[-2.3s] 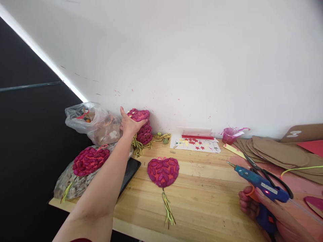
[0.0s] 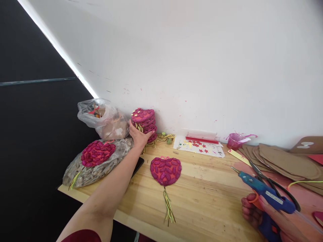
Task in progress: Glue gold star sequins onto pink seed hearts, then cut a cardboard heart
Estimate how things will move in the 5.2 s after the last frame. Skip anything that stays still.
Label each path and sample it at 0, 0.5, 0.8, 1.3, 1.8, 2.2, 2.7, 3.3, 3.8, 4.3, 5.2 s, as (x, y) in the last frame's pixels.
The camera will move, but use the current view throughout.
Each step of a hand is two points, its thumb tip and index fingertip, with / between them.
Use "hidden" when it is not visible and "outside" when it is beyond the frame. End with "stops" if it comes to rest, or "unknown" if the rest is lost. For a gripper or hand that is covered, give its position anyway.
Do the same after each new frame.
pink seed heart with loop and tassel: (166, 171) (166, 171) (166, 171) (166, 171) (166, 171) (166, 171) (166, 171) (166, 171) (174, 176) (212, 202) (208, 195)

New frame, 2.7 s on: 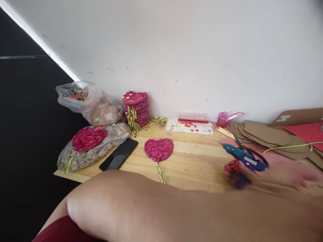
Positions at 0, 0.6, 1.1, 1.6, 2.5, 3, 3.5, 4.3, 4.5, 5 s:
pink seed heart with loop and tassel: (159, 149) (159, 149) (167, 153) (200, 170) (197, 166) (201, 168) (200, 168) (211, 169) (208, 168) (208, 168)
blue hot glue gun: (247, 158) (246, 159) (247, 160) (248, 159) (247, 158) (246, 156) (242, 151) (250, 155) (252, 156) (253, 159)

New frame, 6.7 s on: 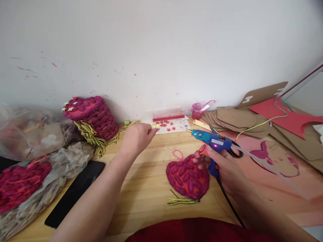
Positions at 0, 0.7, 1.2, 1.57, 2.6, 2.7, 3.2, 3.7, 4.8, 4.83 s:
blue hot glue gun: (214, 142) (215, 143) (213, 143) (213, 143) (214, 142) (216, 142) (222, 142) (227, 157) (211, 167) (210, 166)
gold star sequin: hidden hidden hidden hidden hidden (165, 127) (200, 158) (201, 174) hidden hidden
left hand: (155, 128)/(152, 134) (161, 133)/(163, 133) (160, 132)/(161, 134) (158, 131)/(162, 131) (161, 127)/(160, 129) (167, 126)/(165, 130) (201, 158)/(197, 161) (202, 178)/(198, 173) (187, 208)/(192, 198) (186, 207)/(191, 197)
right hand: (205, 146)/(202, 150) (206, 149)/(203, 155) (205, 151)/(202, 156) (205, 150)/(202, 156) (206, 149)/(203, 154) (207, 148)/(204, 152) (205, 155)/(206, 149) (205, 173)/(202, 167) (201, 177)/(209, 192) (200, 176)/(207, 190)

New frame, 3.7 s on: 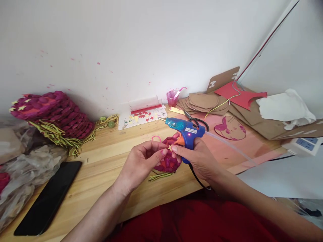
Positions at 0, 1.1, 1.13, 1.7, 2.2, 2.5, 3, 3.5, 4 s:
blue hot glue gun: (188, 130) (178, 141) (177, 140) (174, 145) (173, 147) (173, 147) (173, 147) (172, 147) (176, 139)
gold star sequin: (170, 148) hidden hidden hidden hidden hidden hidden hidden (162, 166)
left hand: (169, 150)/(168, 149) (162, 179)/(167, 171) (162, 178)/(166, 171) (158, 178)/(164, 171) (157, 176)/(163, 170) (157, 176)/(163, 170) (157, 176)/(162, 170) (156, 175)/(162, 170) (157, 172)/(161, 168)
right hand: (172, 146)/(170, 142) (170, 151)/(178, 161) (170, 150)/(176, 161) (171, 156)/(165, 147) (170, 157)/(165, 148) (170, 157)/(164, 150) (169, 157)/(165, 152) (168, 157)/(163, 151) (172, 147)/(178, 161)

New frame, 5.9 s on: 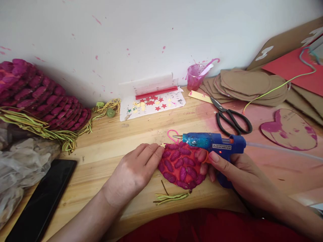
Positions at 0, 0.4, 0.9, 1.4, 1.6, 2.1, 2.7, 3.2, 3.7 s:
left hand: (156, 160)/(165, 150) (154, 159)/(164, 147) (155, 160)/(164, 148) (154, 161)/(164, 149) (153, 160)/(162, 148) (153, 161)/(164, 149) (151, 159)/(164, 147) (157, 161)/(166, 148) (137, 140)/(138, 141)

